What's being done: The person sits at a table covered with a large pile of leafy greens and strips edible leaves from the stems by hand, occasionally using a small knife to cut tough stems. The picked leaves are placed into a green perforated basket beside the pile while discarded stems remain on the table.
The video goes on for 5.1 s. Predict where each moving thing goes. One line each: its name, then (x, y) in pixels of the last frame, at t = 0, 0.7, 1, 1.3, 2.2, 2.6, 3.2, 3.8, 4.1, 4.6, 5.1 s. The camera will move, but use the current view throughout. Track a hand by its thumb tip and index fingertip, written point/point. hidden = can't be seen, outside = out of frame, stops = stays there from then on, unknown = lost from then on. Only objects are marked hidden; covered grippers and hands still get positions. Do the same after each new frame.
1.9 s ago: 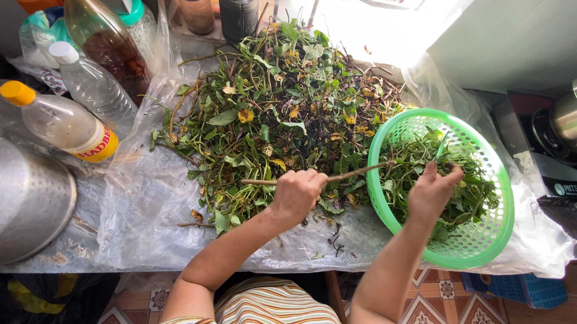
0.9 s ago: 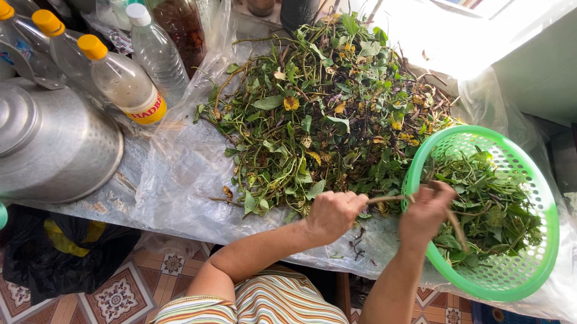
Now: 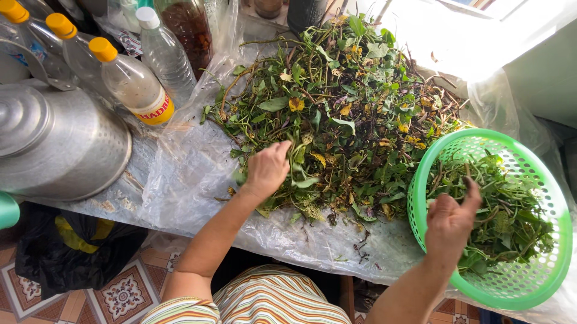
small kitchen knife: (467, 180) (414, 187) (383, 191) (360, 169) (386, 175) (348, 175) (370, 172) (363, 171) (379, 175) (372, 168) (380, 160)
curved vine stem with yellow leaf: (296, 157) (359, 152) (345, 148) (336, 163) (354, 176) (344, 150) (332, 166) (334, 189) (334, 161) (336, 135) (353, 149)
left hand: (285, 159)/(288, 141) (324, 146)/(328, 137) (319, 146)/(322, 137) (316, 157)/(319, 150) (332, 186)/(338, 180) (305, 169)/(312, 171) (294, 179)/(301, 176) (303, 194)/(310, 186) (291, 179)/(292, 174) (301, 158)/(308, 161) (318, 172)/(327, 175)
right hand: (445, 193)/(468, 181) (409, 193)/(421, 176) (380, 191)/(383, 168) (347, 169)/(348, 166) (370, 180)/(367, 170) (347, 187)/(377, 161) (367, 170)/(371, 152) (371, 167)/(360, 174) (382, 164)/(383, 150) (374, 184)/(384, 158) (381, 177)/(390, 162)

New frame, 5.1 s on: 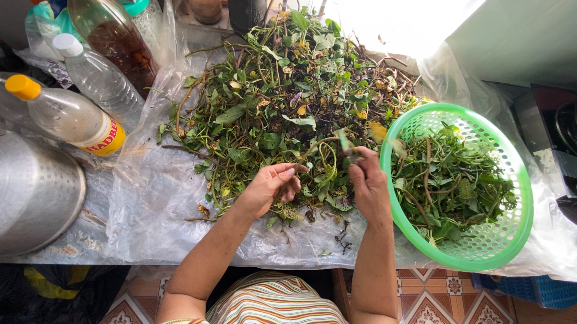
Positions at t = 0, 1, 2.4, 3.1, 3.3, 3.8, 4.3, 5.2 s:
small kitchen knife: (348, 148) (403, 158) (345, 155) (326, 172) (325, 164) (334, 165) (328, 163) (316, 158)
curved vine stem with yellow leaf: (320, 142) (374, 176) hidden hidden hidden hidden hidden hidden
green stem with pale leaves: hidden hidden (328, 151) (324, 177) (325, 177) (328, 175) hidden hidden
left hand: (290, 171)/(300, 173) (348, 182)/(348, 177) (305, 161)/(304, 152) (319, 173)/(317, 174) (323, 177)/(327, 178) (320, 178)/(321, 173) (262, 160)/(253, 149) (282, 157)/(278, 156)
right hand: (351, 165)/(358, 149) (404, 158)/(408, 160) (346, 168)/(354, 153) (332, 183)/(336, 160) (329, 182)/(337, 168) (344, 182)/(346, 156) (411, 160)/(456, 152) (301, 174)/(317, 151)

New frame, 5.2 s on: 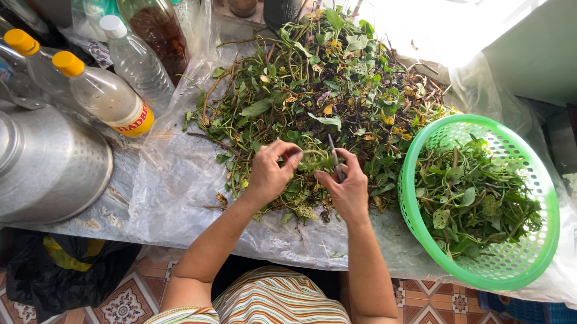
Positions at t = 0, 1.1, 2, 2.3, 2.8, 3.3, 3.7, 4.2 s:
small kitchen knife: (335, 159) (439, 163) (474, 186) (337, 176) (462, 158) (345, 183) (351, 154) (342, 176)
leafy green sprig: (313, 159) (369, 170) (325, 162) (329, 174) hidden hidden hidden hidden
thin green sprig with yellowish leaf: hidden hidden hidden hidden (303, 166) (334, 160) (334, 166) (338, 176)
left hand: (302, 155)/(298, 153) (348, 176)/(350, 165) (329, 165)/(335, 162) (334, 180)/(339, 171) (301, 169)/(288, 168) (313, 169)/(308, 165) (323, 181)/(324, 178) (332, 179)/(336, 176)
right hand: (319, 173)/(337, 152) (406, 170)/(408, 161) (456, 169)/(500, 160) (345, 180)/(343, 169) (449, 163)/(478, 164) (348, 183)/(352, 156) (352, 169)/(361, 161) (351, 190)/(358, 159)

